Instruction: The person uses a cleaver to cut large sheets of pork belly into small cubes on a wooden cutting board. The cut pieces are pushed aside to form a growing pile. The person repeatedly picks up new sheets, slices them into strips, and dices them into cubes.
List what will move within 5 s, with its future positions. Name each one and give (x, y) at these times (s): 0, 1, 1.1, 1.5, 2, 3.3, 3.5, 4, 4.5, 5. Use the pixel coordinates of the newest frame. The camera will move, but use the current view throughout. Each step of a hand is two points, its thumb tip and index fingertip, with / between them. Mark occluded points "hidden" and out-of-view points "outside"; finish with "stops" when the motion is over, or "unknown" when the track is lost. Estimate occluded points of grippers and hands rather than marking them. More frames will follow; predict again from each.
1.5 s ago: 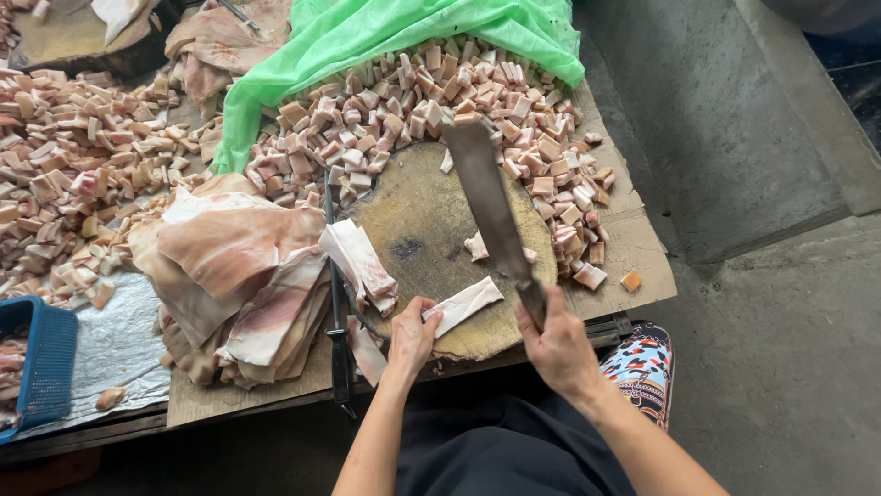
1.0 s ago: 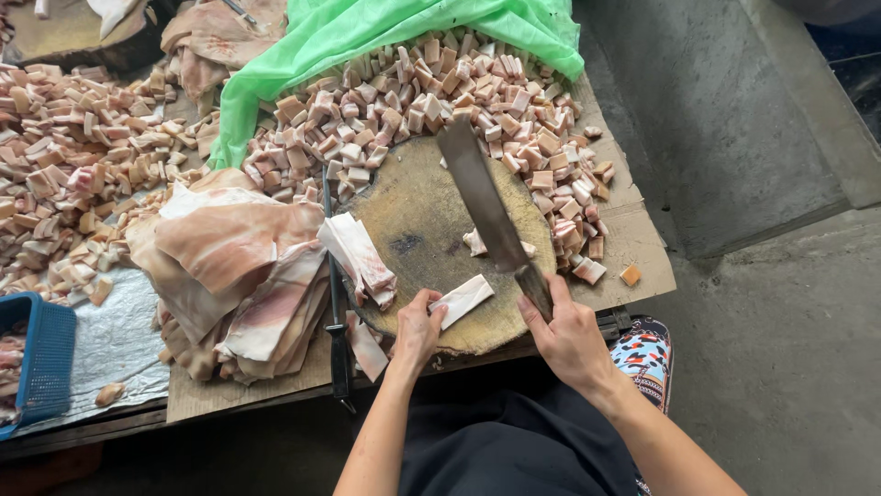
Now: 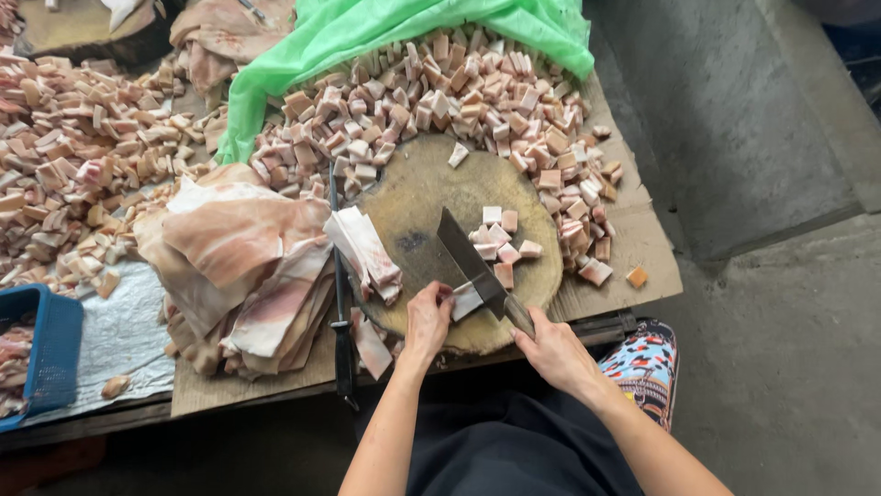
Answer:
cleaver: (478, 269) (489, 256) (480, 232) (468, 265) (524, 227) (526, 269) (523, 258) (466, 272) (481, 225) (487, 198)
pork belly strip: (368, 248) (368, 248) (368, 248) (368, 248) (368, 248) (453, 276) (452, 302) (447, 315) (455, 303) (455, 302)
small bunch of pork cubes: (500, 241) (500, 241) (500, 241) (500, 241) (493, 242) (491, 224) stops
left hand: (450, 298)/(448, 291) (475, 305)/(462, 283) (477, 302)/(463, 278) (469, 309)/(458, 287) (503, 281)/(472, 253) (410, 268)/(413, 261) (424, 298)/(423, 295) (421, 318)/(414, 313) (434, 310)/(429, 306) (440, 305)/(437, 300)
right hand: (512, 330)/(522, 310) (516, 320)/(526, 304) (515, 313)/(525, 296) (502, 325)/(517, 313) (543, 307)/(550, 301) (540, 337)/(551, 330) (542, 327)/(550, 321) (502, 335)/(517, 318) (512, 317)/(527, 307) (518, 309)/(530, 298)

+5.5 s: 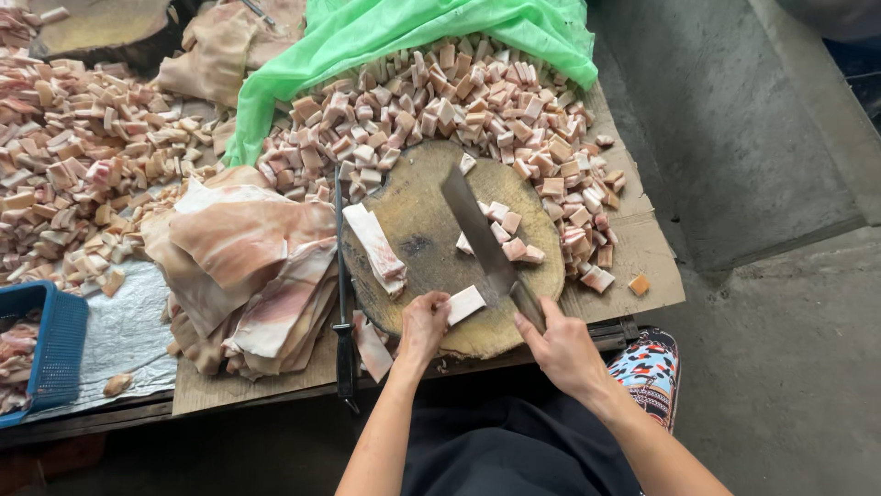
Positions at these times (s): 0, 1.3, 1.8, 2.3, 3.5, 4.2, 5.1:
cleaver: (483, 241) (489, 255) (497, 276) (505, 262) (496, 205) (499, 183) (472, 269)
pork belly strip: (374, 247) (374, 247) (374, 247) (384, 249) (459, 304) stops
left hand: (447, 305)/(444, 297) (425, 271)/(419, 263) (377, 252)/(358, 244) (366, 216)/(336, 186) (428, 310)/(420, 298) (432, 310)/(426, 301) (446, 309)/(441, 299)
right hand: (519, 321)/(529, 315) (522, 335)/(531, 327) (533, 338)/(546, 330) (532, 327)/(549, 318) (527, 316)/(540, 308) (527, 303)/(536, 299) (507, 332)/(523, 322)

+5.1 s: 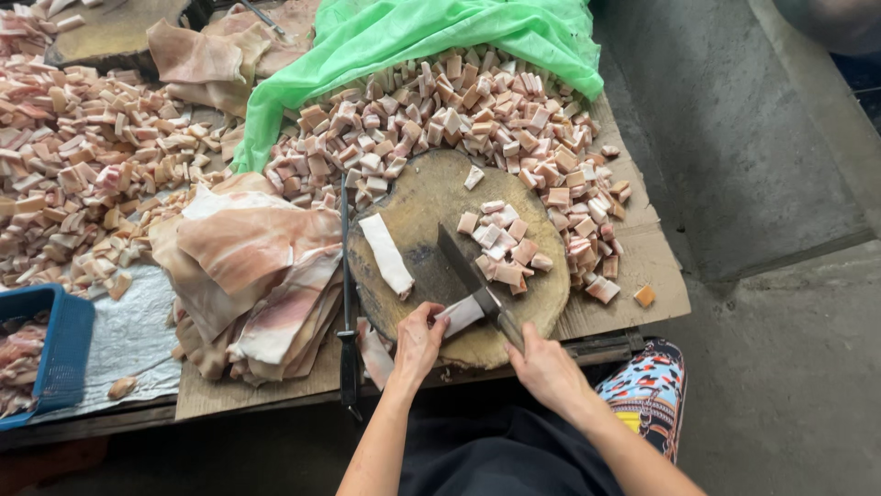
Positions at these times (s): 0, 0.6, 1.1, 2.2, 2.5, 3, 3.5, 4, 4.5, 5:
cleaver: (471, 276) (464, 284) (462, 248) (510, 283) (506, 277) (505, 278) (487, 213) (479, 241) (472, 281) (461, 275)
pork belly strip: (385, 254) (385, 254) (385, 254) (385, 254) (399, 246) (445, 288) (454, 326) (442, 326) (442, 334) (441, 318)
left hand: (444, 316)/(439, 306) (454, 312)/(448, 303) (455, 309)/(451, 296) (395, 250)/(376, 237) (382, 228)/(359, 219) (404, 279)/(403, 265) (424, 329)/(414, 324) (423, 327)/(413, 323) (425, 331)/(413, 325) (430, 325)/(420, 320)
right hand: (505, 339)/(521, 328) (502, 344)/(516, 328) (503, 335)/(517, 326) (543, 348)/(554, 336) (539, 342)/(553, 332) (538, 338)/(551, 332) (526, 326)/(537, 315) (521, 324)/(534, 317) (508, 340)/(520, 334) (497, 339)/(511, 328)

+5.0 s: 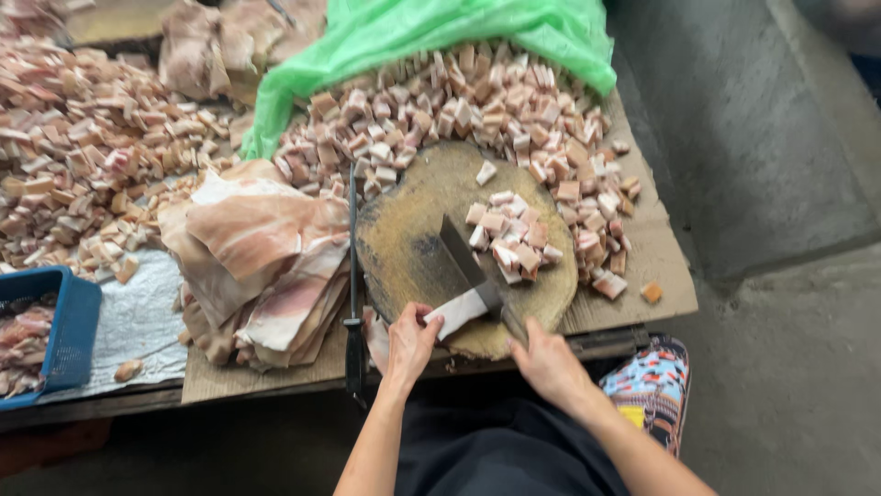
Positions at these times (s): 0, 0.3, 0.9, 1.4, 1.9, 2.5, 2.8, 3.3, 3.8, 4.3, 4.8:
cleaver: (474, 271) (489, 201) (491, 205) (483, 233) (469, 271) (451, 282) (522, 239) (545, 242) (432, 184) (490, 231) (495, 222)
pork belly strip: (457, 311) (462, 307) (462, 309) (464, 304) (463, 306) (459, 306) (471, 298) hidden hidden hidden hidden
small bunch of pork cubes: (509, 236) (509, 236) (509, 236) (509, 236) (509, 236) (509, 236) (509, 236) (514, 202) (382, 99) (327, 94) hidden
left hand: (440, 321)/(430, 315) (448, 313)/(439, 309) (452, 312)/(444, 309) (454, 307)/(448, 299) (453, 304)/(447, 298) (457, 305)/(450, 296) (467, 298)/(459, 294) (540, 282)/(511, 238) (406, 183)/(393, 145) (357, 130)/(335, 106) (396, 220)/(386, 200)
right hand: (507, 337)/(521, 327) (523, 318)/(534, 311) (519, 324)/(530, 314) (520, 322)/(531, 313) (506, 334)/(520, 330) (494, 347)/(509, 339) (545, 321)/(553, 318) (547, 294)/(565, 292) (442, 229)/(460, 227) (510, 285)/(521, 276) (511, 284)/(527, 277)

